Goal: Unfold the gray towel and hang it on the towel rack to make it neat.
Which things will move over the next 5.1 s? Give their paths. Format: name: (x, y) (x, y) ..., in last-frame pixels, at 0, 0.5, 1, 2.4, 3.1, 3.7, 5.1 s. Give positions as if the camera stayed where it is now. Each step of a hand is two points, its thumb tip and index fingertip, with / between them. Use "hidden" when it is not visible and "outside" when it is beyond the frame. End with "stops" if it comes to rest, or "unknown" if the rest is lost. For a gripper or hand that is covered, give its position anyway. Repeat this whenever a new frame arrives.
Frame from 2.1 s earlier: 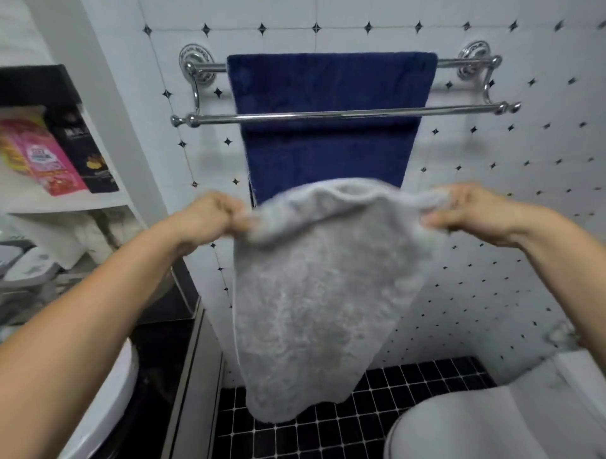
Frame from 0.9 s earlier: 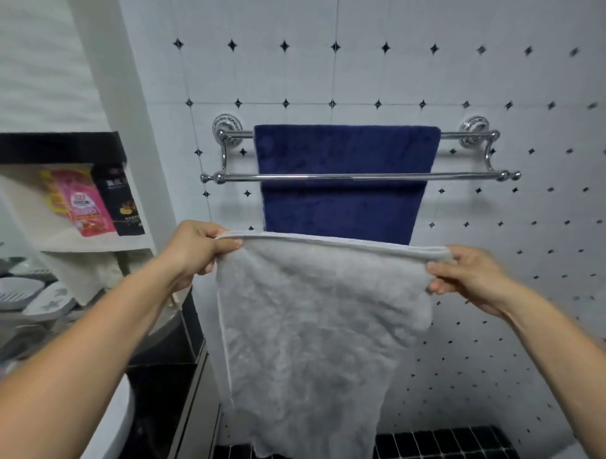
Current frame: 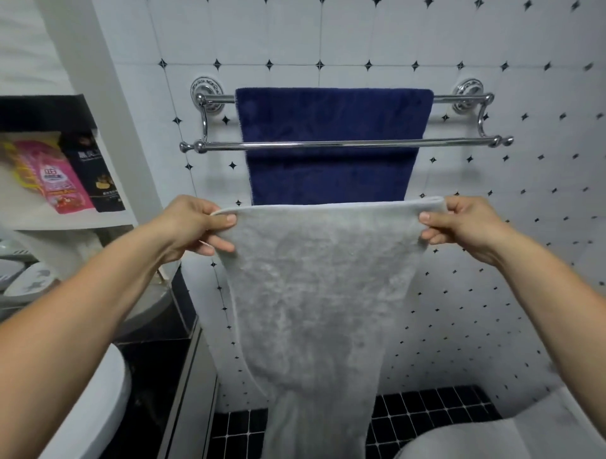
gray towel: (322, 317) (315, 324) (314, 325) (332, 234) (336, 207) (334, 216) (330, 208)
left hand: (235, 222)/(233, 224) (237, 233)/(230, 233) (238, 237)/(234, 237) (249, 160)/(250, 150) (254, 104)/(247, 101) (244, 168)/(257, 150) (233, 142)/(253, 132)
right hand: (419, 221)/(417, 216) (417, 224)/(418, 223) (418, 227)/(418, 225) (419, 155)/(419, 145) (441, 117)/(427, 113) (425, 164)/(423, 150) (419, 130)/(412, 147)

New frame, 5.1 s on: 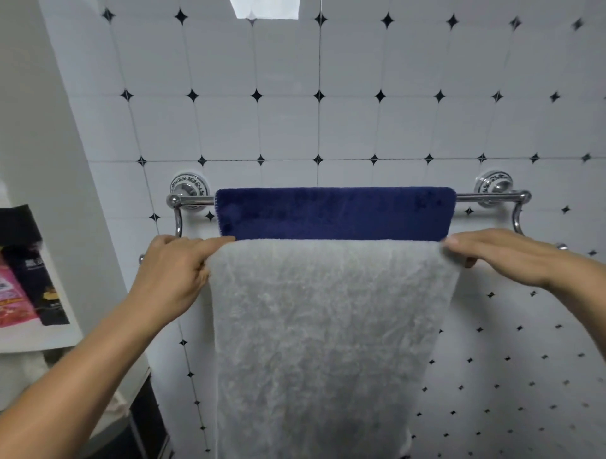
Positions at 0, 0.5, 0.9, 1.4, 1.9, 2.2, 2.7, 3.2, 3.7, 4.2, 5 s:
gray towel: (329, 348) (324, 370) (330, 365) (338, 351) (331, 357) (332, 360) (328, 372) (334, 356) (327, 353) (335, 361) (323, 393)
left hand: (201, 260)/(233, 239) (205, 313)/(218, 279) (237, 281)/(229, 274) (225, 232)/(226, 228) (246, 251)/(227, 248) (241, 250)/(222, 269) (233, 311)/(232, 327) outside (218, 388)/(206, 382) (237, 258)/(232, 268) (206, 350)/(206, 358)
right hand: (444, 244)/(434, 258) (452, 283)/(462, 263) (438, 278)/(450, 263) (461, 219)/(451, 219) (439, 241)/(440, 242) (441, 241)/(444, 260) (453, 314)/(461, 349) outside (436, 372)/(439, 363) (445, 265)/(449, 270) (432, 377)/(417, 358)

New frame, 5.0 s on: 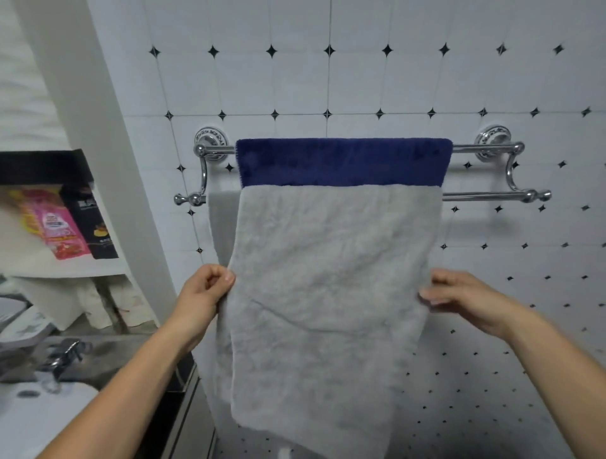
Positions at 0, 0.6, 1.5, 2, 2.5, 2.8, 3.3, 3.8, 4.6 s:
gray towel: (327, 308) (338, 282) (317, 295) (314, 284) (341, 285) (337, 279) (330, 280) (325, 291) (331, 283)
left hand: (231, 275)/(231, 280) (245, 197)/(238, 211) (228, 181)/(221, 197) (220, 182)/(210, 189) (234, 193)/(226, 200) (230, 189)/(221, 199) (230, 188)/(221, 200) (227, 189)/(208, 188) (238, 226)/(223, 228)
right hand: (418, 296)/(407, 285) (430, 196)/(418, 193) (436, 207)/(431, 210) (418, 208)/(430, 205) (462, 171)/(454, 172) (455, 183)/(456, 182) (425, 213)/(420, 211) (440, 177)/(446, 202) (426, 212)/(452, 227)

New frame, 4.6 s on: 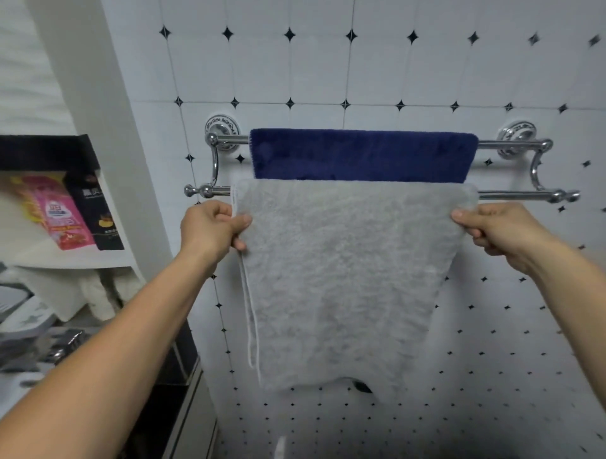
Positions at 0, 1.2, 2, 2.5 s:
gray towel: (347, 282) (349, 286) (343, 301) (342, 289)
left hand: (251, 220)/(235, 223) (242, 212)/(231, 227) (242, 214)/(227, 228) (235, 201)/(236, 214)
right hand: (448, 211)/(477, 227) (449, 220)/(459, 234) (454, 247)/(461, 243) (445, 207)/(459, 217)

